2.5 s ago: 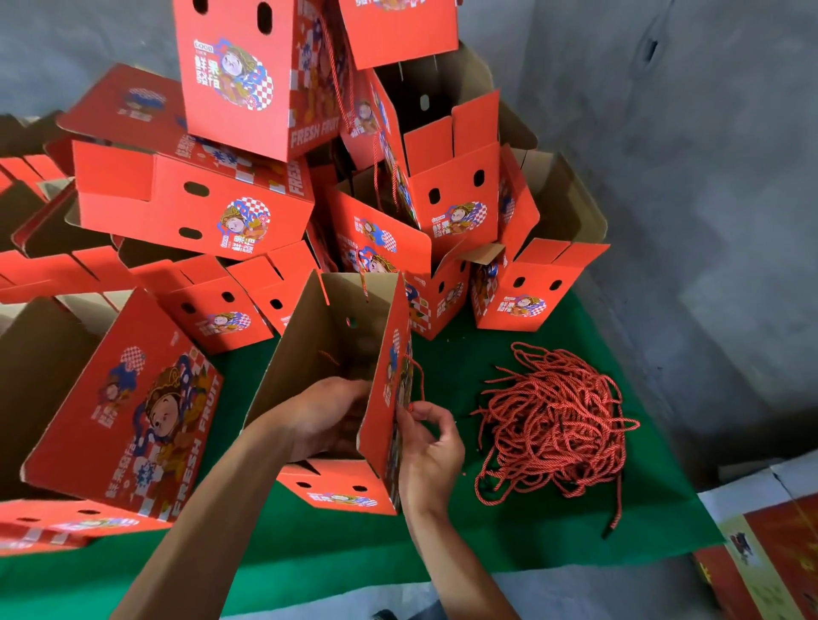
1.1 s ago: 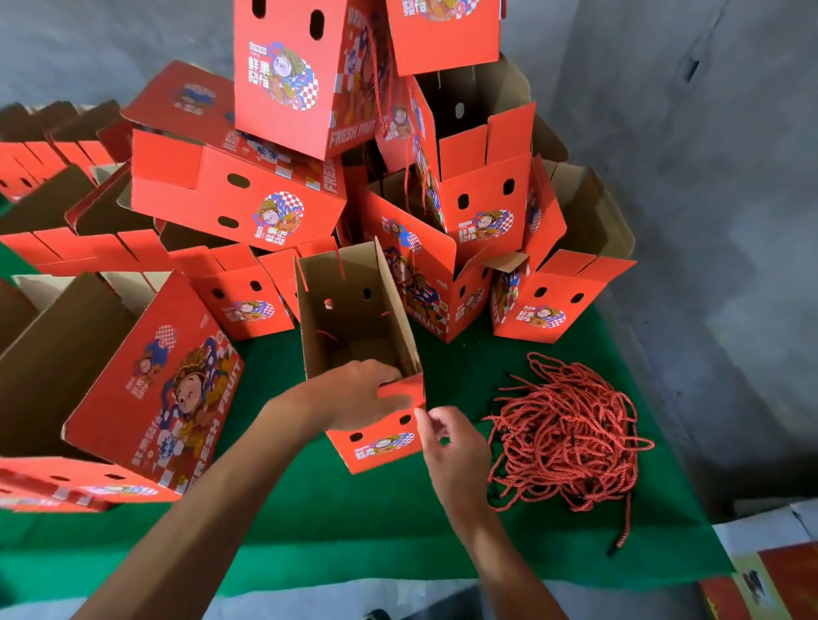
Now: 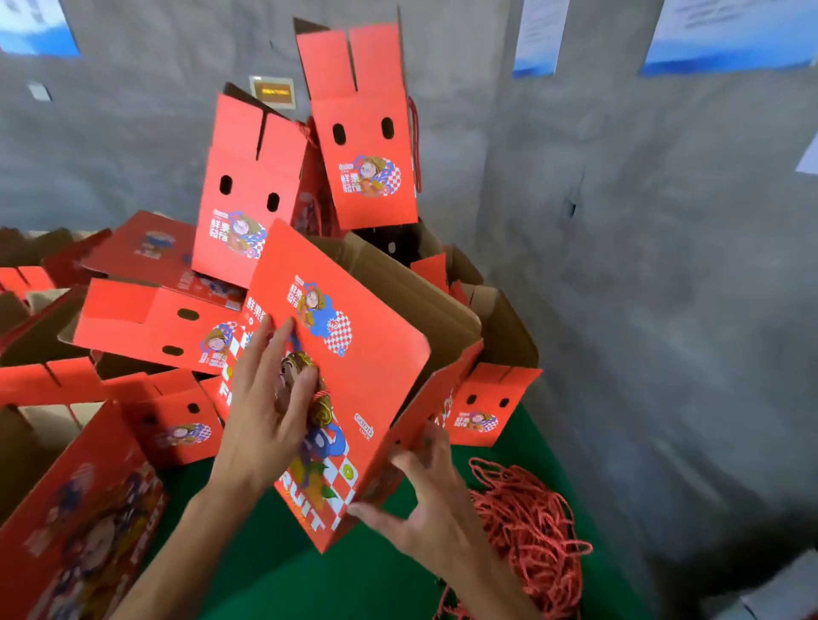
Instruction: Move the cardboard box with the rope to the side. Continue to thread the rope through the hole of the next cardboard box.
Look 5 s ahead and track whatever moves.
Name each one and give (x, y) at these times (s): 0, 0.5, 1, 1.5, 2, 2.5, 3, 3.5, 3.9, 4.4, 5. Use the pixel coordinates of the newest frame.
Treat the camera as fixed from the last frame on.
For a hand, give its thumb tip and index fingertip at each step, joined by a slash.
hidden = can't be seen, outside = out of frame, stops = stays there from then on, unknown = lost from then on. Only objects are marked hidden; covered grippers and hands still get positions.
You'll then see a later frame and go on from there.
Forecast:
red cardboard fruit box: (351, 377) (168, 167) outside (86, 132) (197, 280) stops
red cardboard fruit box: (70, 518) (70, 518) (70, 518) (70, 518) (70, 518) outside (97, 556) (251, 530) (246, 522) stops
red rope handle: (297, 371) (153, 232) outside hidden hidden hidden hidden hidden hidden hidden hidden
red rope handle: hidden hidden hidden hidden hidden hidden hidden hidden (448, 538) (445, 524) (419, 530)
left hand: (307, 369)/(288, 320) (178, 289)/(144, 231) (66, 207)/(29, 168) (99, 211)/(106, 168) (97, 282)/(90, 272) (94, 435)/(80, 430) (186, 464)/(180, 467) (343, 466)/(333, 468) (338, 464)/(328, 479) (313, 486)/(317, 493) (309, 478)/(315, 490)
right hand: (350, 518)/(374, 456) (235, 362)/(267, 309) (88, 243)/(94, 196) (124, 207)/(133, 165) (156, 258)/(164, 238) (199, 364)/(198, 342) (226, 428)/(223, 403) (371, 512)/(368, 500) (438, 553)/(433, 533) (413, 538)/(424, 546) (336, 495)/(341, 502)

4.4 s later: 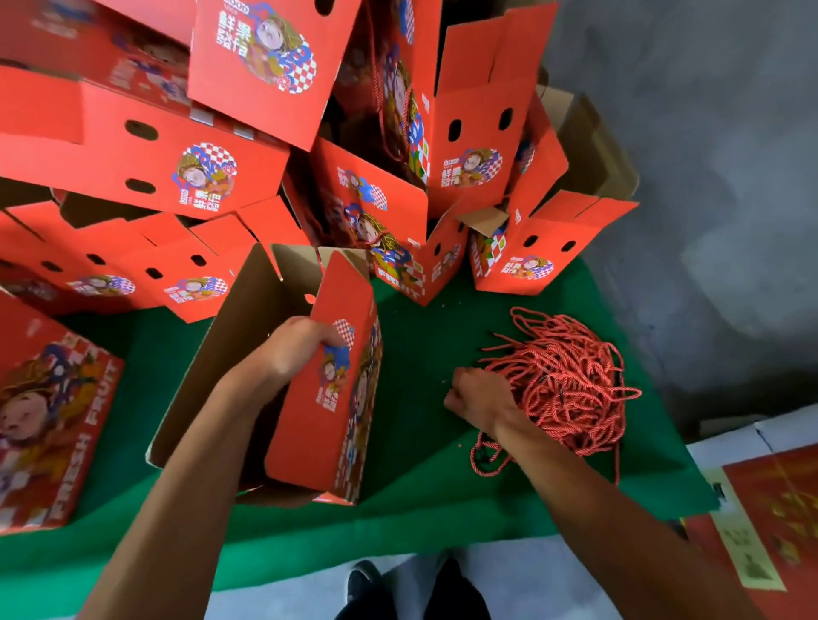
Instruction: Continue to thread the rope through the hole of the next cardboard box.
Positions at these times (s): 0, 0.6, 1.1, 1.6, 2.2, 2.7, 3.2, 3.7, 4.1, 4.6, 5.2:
red rope handle: (483, 373) (459, 381) (430, 355) (413, 370) (382, 441) (385, 401) (372, 387) (361, 435) (365, 430) (373, 396) (380, 387)
left hand: (345, 345)/(350, 351) (338, 337)/(347, 347) (363, 347)/(367, 355) (342, 317)/(344, 338) (351, 395)/(359, 379) (328, 390)/(335, 421) (310, 384)/(321, 395) (312, 389)/(324, 404) (305, 389)/(319, 413) (310, 391)/(324, 414) (320, 362)/(353, 412)
right hand: (453, 388)/(464, 395) (371, 351)/(377, 358) (371, 332)/(364, 318) (434, 403)/(432, 420) (418, 426)/(422, 430) (362, 480)/(371, 489) (351, 427)/(366, 418) (395, 464)/(406, 448) (374, 485)/(388, 487) (353, 430)/(348, 431) (347, 425)/(347, 434)

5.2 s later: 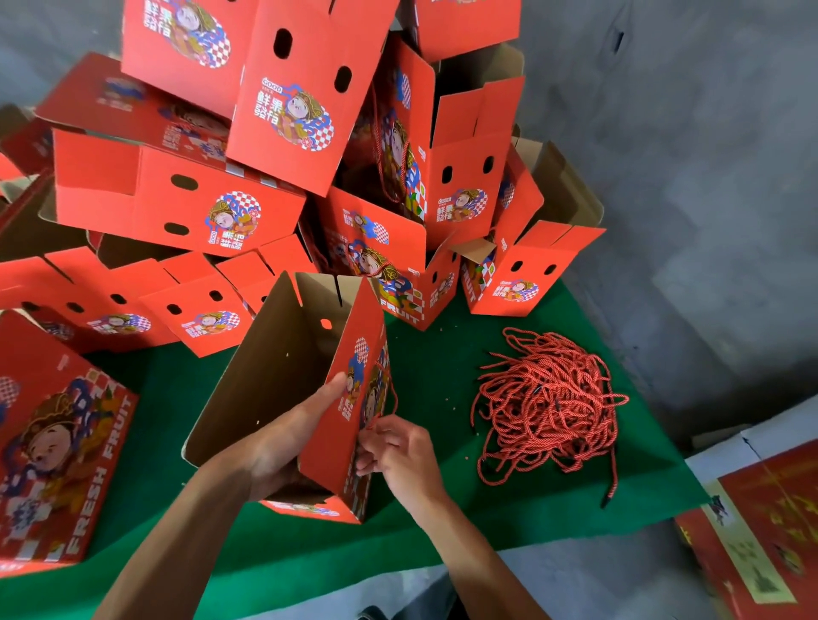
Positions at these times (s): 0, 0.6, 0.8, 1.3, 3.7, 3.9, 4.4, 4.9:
red cardboard fruit box: (300, 396) (305, 397) (306, 397) (304, 400) (271, 404) stops
red rope handle: hidden hidden hidden (483, 410) (394, 457) (380, 469) (398, 460) (392, 446)
left hand: (346, 370)/(373, 418) (362, 432)/(358, 442) (353, 423)/(345, 432) (254, 360)/(278, 337) (341, 321)/(347, 366) (360, 340)/(358, 372) (325, 405)/(324, 415) (322, 403)/(314, 410)
right hand: (364, 435)/(365, 444) (433, 418)/(433, 420) (458, 424)/(477, 420) (458, 433)/(467, 439) (342, 477)/(348, 506) (337, 499)/(341, 514) (449, 462)/(456, 464) (438, 447)/(441, 479)

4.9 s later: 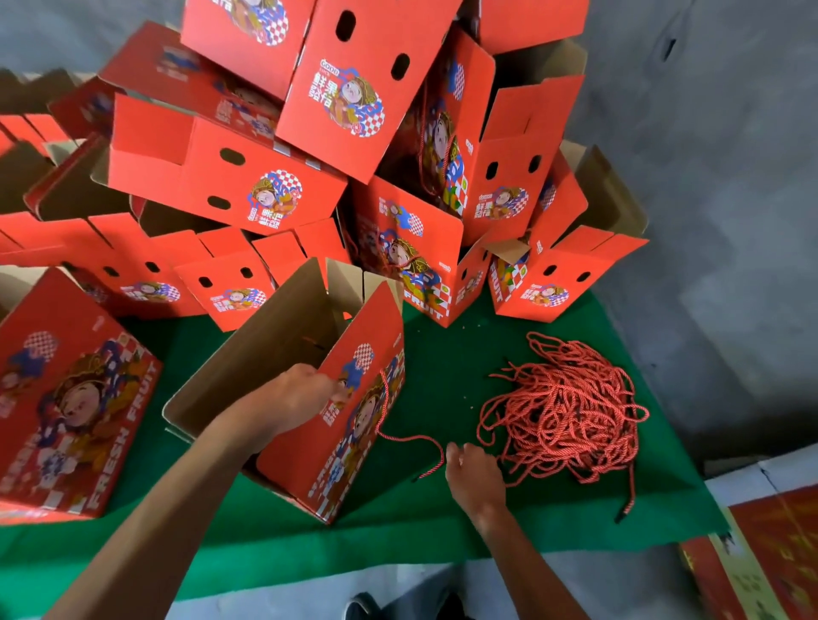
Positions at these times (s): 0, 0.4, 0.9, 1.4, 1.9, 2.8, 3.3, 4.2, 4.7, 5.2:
red cardboard fruit box: (297, 386) (279, 390) (270, 395) (272, 394) (274, 394) (283, 396) (245, 383) (274, 348) (241, 377) (148, 209)
red rope handle: (409, 438) (396, 436) (370, 400) (373, 401) (371, 401) (368, 391) (322, 356) (249, 403) (204, 432) (73, 308)
left hand: (349, 389)/(339, 394) (334, 386)/(330, 394) (318, 384)/(318, 402) (320, 382)/(321, 397) (328, 407)/(331, 424) (331, 415)/(324, 419) (277, 359)/(284, 375) (153, 419)/(189, 391) (186, 455)/(184, 435) (101, 389)/(49, 354)
right hand: (455, 445)/(455, 476) (410, 480)/(417, 489) (345, 446)/(344, 451) (344, 422)/(331, 449) (330, 438)/(332, 457) (331, 415)/(321, 445) (259, 475)/(291, 404) (267, 524)/(254, 454) (256, 505)/(256, 463) (167, 403)/(180, 368)

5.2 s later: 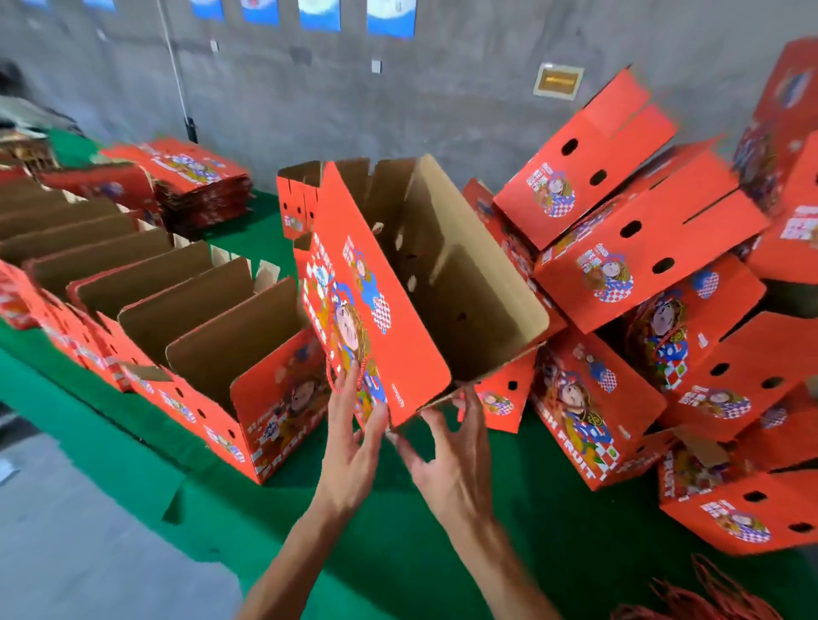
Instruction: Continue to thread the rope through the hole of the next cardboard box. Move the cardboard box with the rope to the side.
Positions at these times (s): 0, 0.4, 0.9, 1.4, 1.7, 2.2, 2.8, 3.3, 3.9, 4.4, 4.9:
red cardboard fruit box: (415, 288) (434, 141) (473, 90) (422, 163) (366, 201) stops
red cardboard fruit box: (249, 377) (249, 377) (249, 377) (249, 377) (249, 377) (263, 373) (318, 422) (421, 477) (449, 482) (434, 480) (430, 480)
red rope handle: (339, 330) (365, 193) (407, 104) (384, 147) (373, 168) stops
red rope handle: hidden hidden hidden hidden hidden hidden hidden hidden hidden (654, 591) (636, 578)
left hand: (378, 404)/(356, 365) (406, 248)/(384, 209) (423, 125)/(420, 100) (374, 166)/(382, 132) (363, 204)/(365, 173) (348, 294)/(351, 274) (376, 375)/(374, 367) (510, 438)/(505, 430) (577, 469)/(573, 471) (551, 465)/(546, 470) (549, 467)/(546, 469)
right hand: (395, 433)/(416, 413) (418, 267)/(445, 241) (459, 127)/(463, 83) (412, 177)/(414, 149) (399, 213)/(392, 187) (372, 286)/(363, 251) (400, 374)/(396, 336) (512, 431)/(514, 399) (610, 511)/(625, 474) (649, 584)/(644, 575) (613, 549)/(613, 561)

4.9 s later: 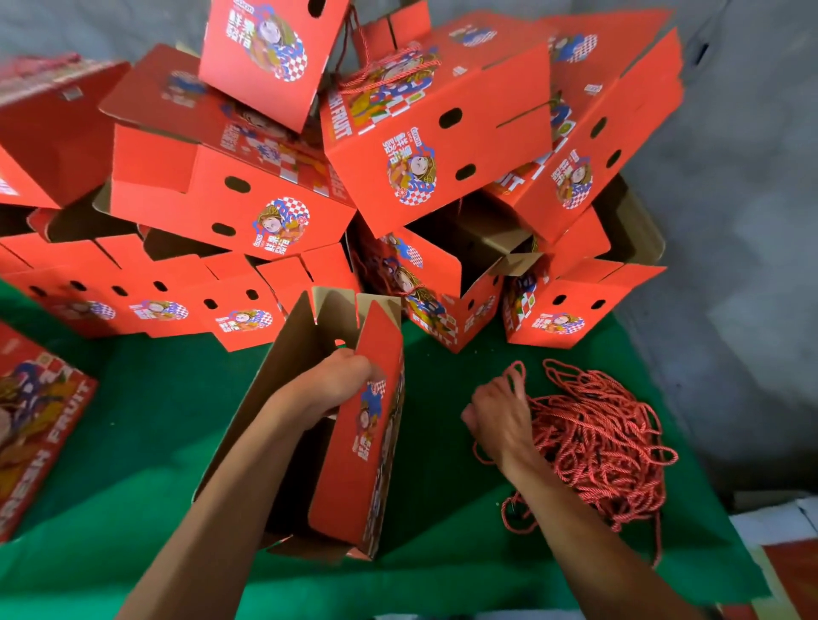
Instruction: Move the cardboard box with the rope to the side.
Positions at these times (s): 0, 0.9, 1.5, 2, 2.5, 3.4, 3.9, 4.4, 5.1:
red cardboard fruit box: (311, 422) (316, 430) (317, 432) (314, 435) (302, 441) (291, 430) (264, 433) (263, 439) (259, 445)
red rope handle: (498, 415) (490, 420) (482, 423) (441, 412) (434, 417) (414, 443) (406, 449) (395, 429) (397, 433)
red rope handle: (515, 375) (489, 387) (489, 387) (489, 387) (462, 404) (448, 412) stops
left hand: (380, 374)/(380, 376) (392, 344)/(393, 370) (393, 399)/(384, 406) (376, 378)/(379, 411) (385, 424)/(392, 414) (353, 428)/(352, 434) (305, 415)/(312, 425) (306, 413)/(317, 426) (314, 409)/(323, 425)
right hand: (475, 402)/(479, 411) (404, 386)/(401, 393) (400, 383)/(403, 384) (455, 415)/(456, 453) (452, 413)/(469, 394) (423, 422)/(430, 410) (417, 422)/(429, 429) (349, 450)/(345, 458) (352, 455)/(347, 455)

